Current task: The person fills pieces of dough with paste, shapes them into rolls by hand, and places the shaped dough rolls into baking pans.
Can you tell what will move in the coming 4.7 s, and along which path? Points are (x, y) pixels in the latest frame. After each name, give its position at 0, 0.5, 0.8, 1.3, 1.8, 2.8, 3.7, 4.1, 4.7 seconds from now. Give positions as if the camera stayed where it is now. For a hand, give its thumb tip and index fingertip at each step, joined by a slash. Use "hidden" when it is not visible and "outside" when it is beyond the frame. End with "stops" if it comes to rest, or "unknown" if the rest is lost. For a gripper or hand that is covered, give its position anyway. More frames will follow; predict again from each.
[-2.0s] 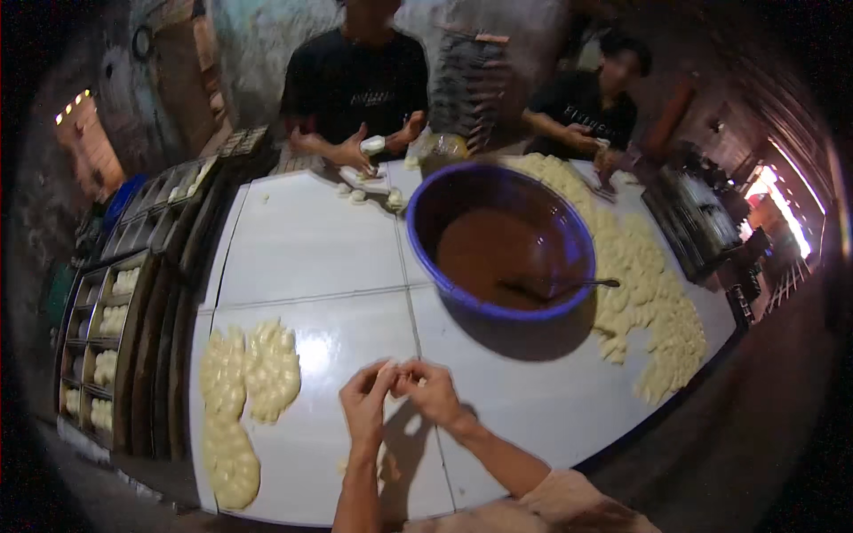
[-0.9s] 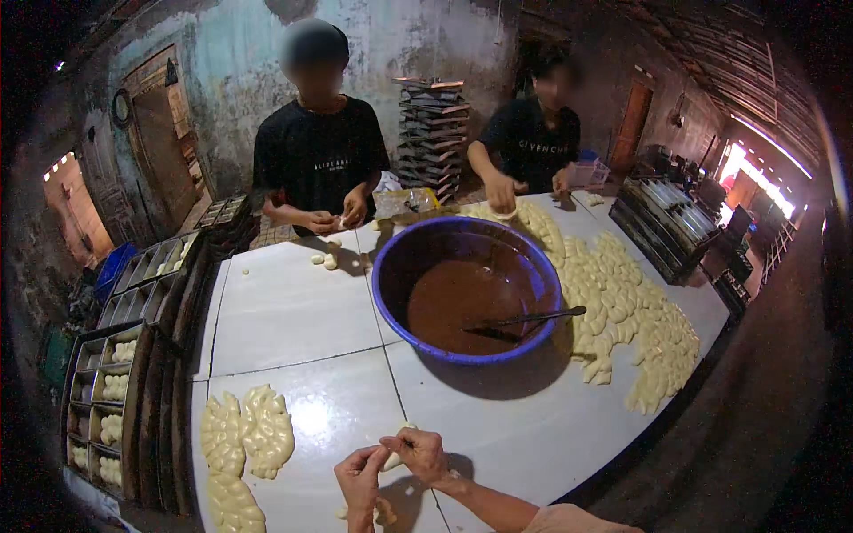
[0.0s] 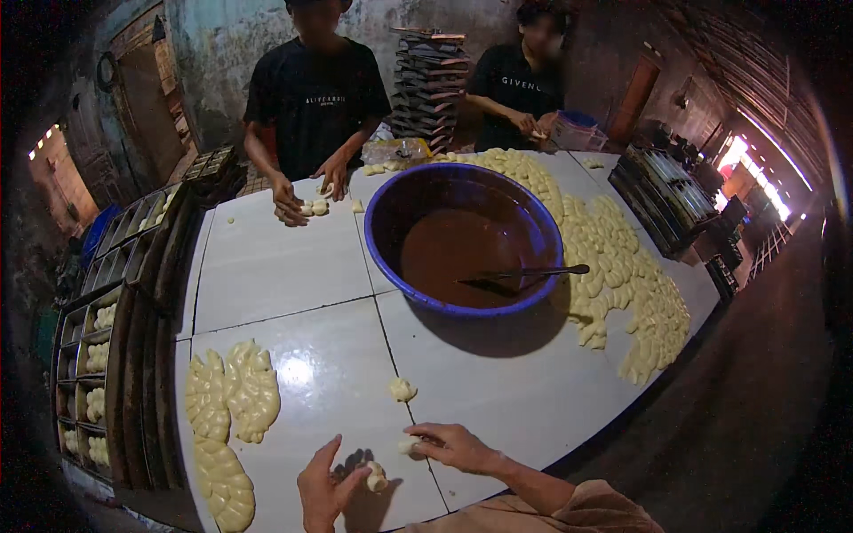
filled dough roll: (411, 445) (409, 444) (392, 474) stops
filled dough roll: (401, 389) (401, 389) (401, 389) (401, 389) (396, 385) (391, 409) (447, 288) (407, 320) (364, 367)
left hand: (366, 465)/(334, 435) (384, 490)/(360, 442) (382, 499)/(356, 458) (393, 488)/(372, 452) (379, 454)/(355, 429) (421, 413)/(369, 367) (393, 409)/(385, 390) (390, 340)/(407, 326) (364, 371)/(358, 361)
right hand: (416, 444)/(409, 431) (423, 449)/(418, 436) (405, 475)/(397, 461) (398, 454)/(395, 428) (393, 390)/(390, 375) (401, 391)/(394, 382) (442, 286)/(443, 284) (411, 290)/(405, 286) (375, 372)/(370, 365)

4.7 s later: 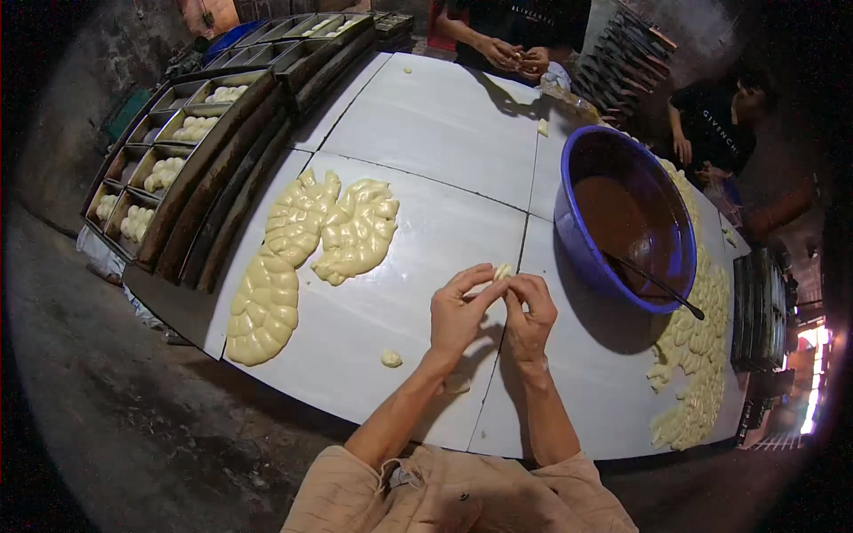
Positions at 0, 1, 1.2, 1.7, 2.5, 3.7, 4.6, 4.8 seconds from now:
filled dough roll: (503, 276) (491, 315) (469, 332) (452, 367) (439, 390) stops
stretchy lump of dough: hidden hidden hidden hidden hidden (635, 407) (511, 295) (471, 297)
left hand: (498, 280)/(493, 266) (493, 313)/(498, 306) (468, 311)/(469, 301) (438, 400)/(436, 354) (389, 403)/(401, 351) (609, 404)/(600, 396) (467, 268)/(466, 265) (432, 300)/(429, 296)
right hand: (504, 287)/(503, 278) (495, 304)/(505, 305) (481, 340)/(484, 323) (459, 386)/(456, 354) (579, 378)/(586, 367) (622, 425)/(627, 424) (526, 315)/(533, 299) (503, 305)/(512, 296)

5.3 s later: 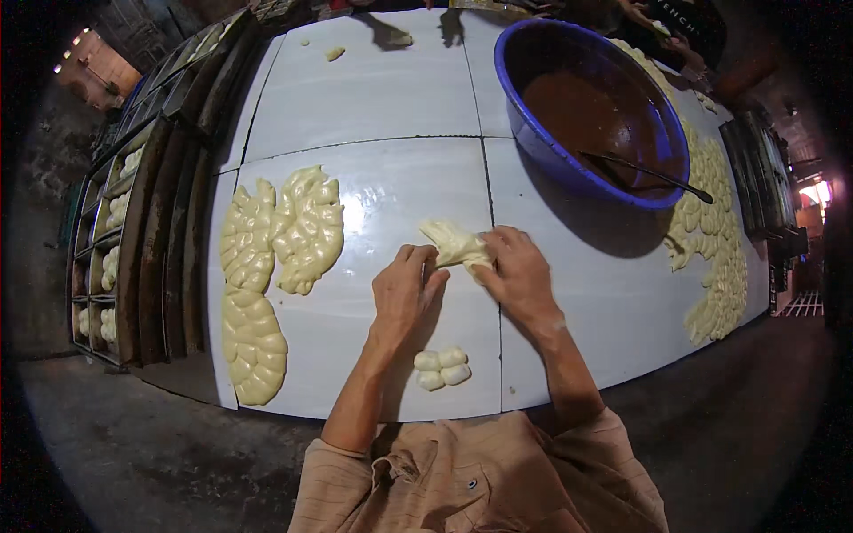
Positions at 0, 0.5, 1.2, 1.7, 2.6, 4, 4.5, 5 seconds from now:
stretchy lump of dough: (456, 245) (480, 237) (470, 238) (473, 261) (477, 263) (486, 249) (481, 251) (454, 252)
filled dough roll: hidden hidden hidden hidden hidden (514, 243) (549, 252) (526, 247)
left hand: (445, 270)/(432, 253) (458, 235)/(445, 210) (428, 229)/(434, 216) (452, 262)/(459, 226) (457, 260)/(463, 230) (492, 267)/(497, 214) (494, 272)/(496, 218) (520, 262)/(512, 241)
right hand: (481, 258)/(488, 233) (504, 212)/(498, 199) (493, 248)/(500, 243) (489, 265)/(486, 249) (483, 282)/(502, 262) (504, 240)/(506, 229) (551, 250)/(545, 233) (531, 244)/(531, 237)

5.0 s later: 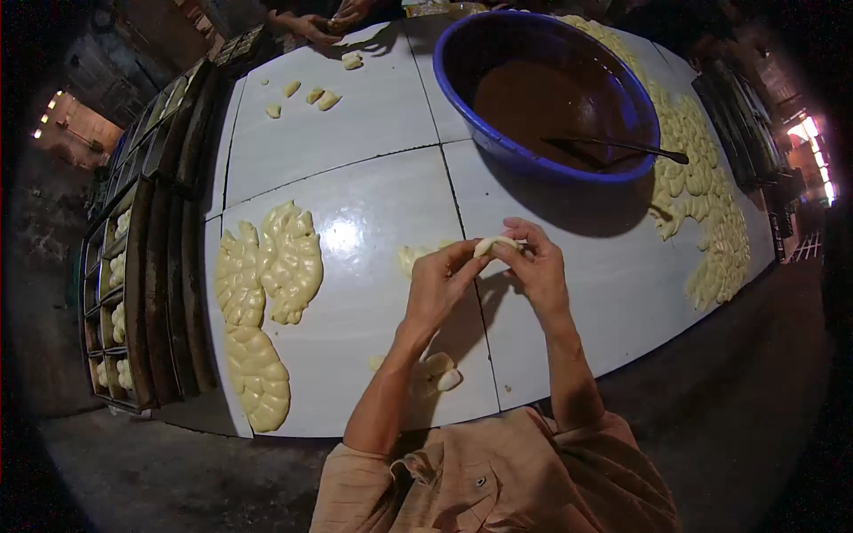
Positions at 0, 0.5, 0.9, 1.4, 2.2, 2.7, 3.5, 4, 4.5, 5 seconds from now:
stretchy lump of dough: (418, 259) (418, 259) (418, 259) (418, 259) (418, 259) (418, 259) (418, 259) (418, 259) (444, 262) (437, 259)
filled dough roll: (496, 247) (527, 260) (539, 130) (540, 137) (450, 262) (456, 300) (475, 358) (466, 360) stops
left hand: (491, 262)/(483, 242) (561, 281)/(506, 198) (507, 269)/(488, 230) (496, 264)/(490, 243) (451, 260)/(447, 244) (457, 295)/(459, 274) (429, 348)/(415, 320) (415, 316)/(400, 298) (461, 267)/(447, 222) (467, 265)/(453, 225)
right hand: (499, 242)/(501, 235) (543, 239)/(529, 234) (535, 115)/(533, 116) (536, 120)/(533, 127) (465, 268)/(461, 255) (469, 298)/(469, 282) (484, 353)/(480, 343) (472, 272)/(476, 250) (465, 256)/(461, 238) (463, 255)/(462, 245)

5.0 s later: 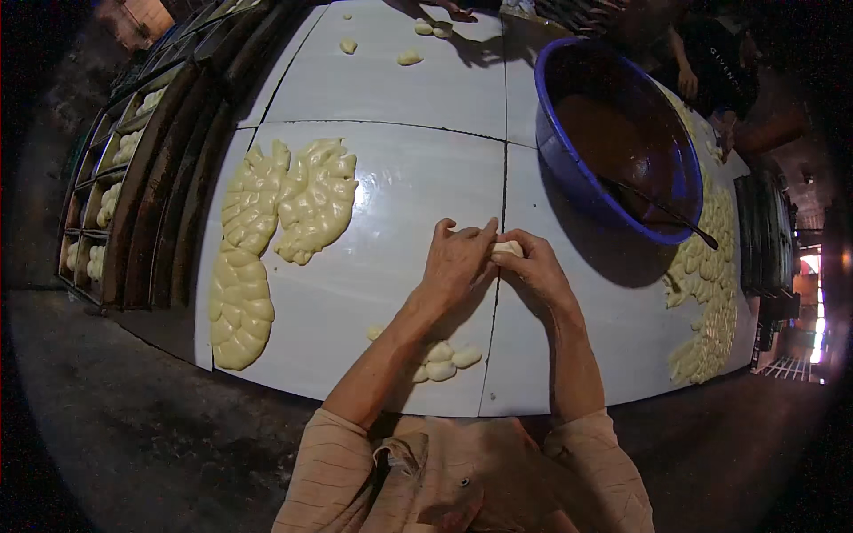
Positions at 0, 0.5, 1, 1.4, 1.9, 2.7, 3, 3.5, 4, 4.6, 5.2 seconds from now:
filled dough roll: (508, 249) (573, 267) (538, 266) (584, 274) (591, 170) (539, 230) (510, 236) (488, 252) (486, 271) (491, 302) (462, 350)
left hand: (491, 265)/(493, 221) (498, 270)/(497, 222) (530, 280)/(515, 249) (600, 286)/(574, 206) (522, 263)/(515, 235) (516, 221)/(522, 217) (491, 238)/(480, 218) (480, 246)/(481, 235) (483, 239)/(488, 237) (493, 295)/(499, 280) (451, 387)/(449, 336)
right hand: (494, 254)/(495, 244) (574, 268)/(565, 249) (540, 255)/(542, 245) (594, 265)/(585, 239) (585, 165)/(585, 162) (555, 225)/(551, 208) (497, 255)/(510, 221) (491, 257)/(491, 237) (491, 280)/(490, 257) (496, 278)/(504, 278) (479, 343)/(472, 336)

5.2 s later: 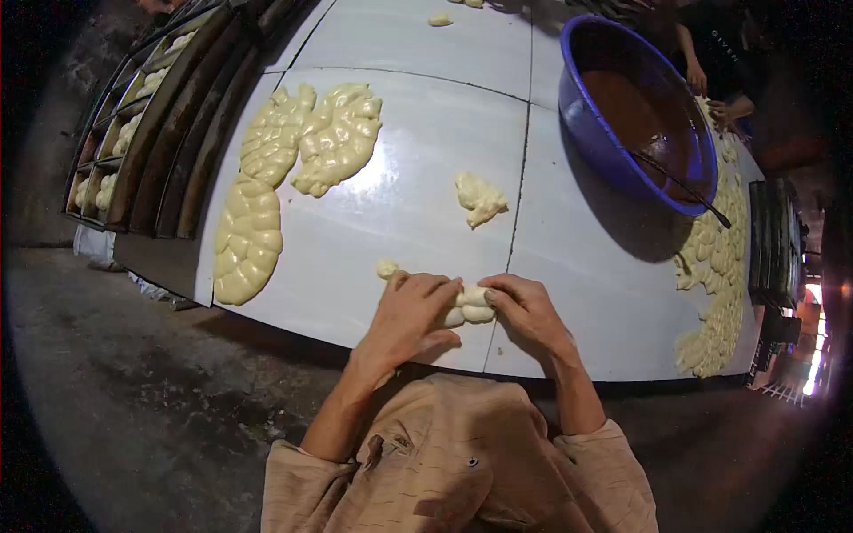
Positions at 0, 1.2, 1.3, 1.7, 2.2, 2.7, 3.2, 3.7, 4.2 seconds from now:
stretchy lump of dough: (480, 199) (482, 195) (484, 195) (506, 204) (478, 211) (443, 197) (449, 200) (451, 206) (452, 207)
small oblong dough scrap: hidden hidden hidden hidden (500, 198) (488, 139) (477, 137) stops
left hand: (458, 338)/(460, 282) (466, 208)/(461, 170) (468, 209)/(462, 168) (507, 214)/(502, 200) (483, 218)/(478, 207) (454, 182)/(451, 195) (442, 175)/(438, 194) (463, 229)/(456, 191) (448, 214)/(445, 205)
right hand: (490, 293)/(483, 287) (513, 203)/(521, 189) (508, 206)/(521, 189) (529, 194)/(516, 193) (494, 206)/(493, 199) (540, 161)/(539, 136) (464, 198)/(458, 191) (458, 206)/(462, 190) (455, 206)/(457, 204)

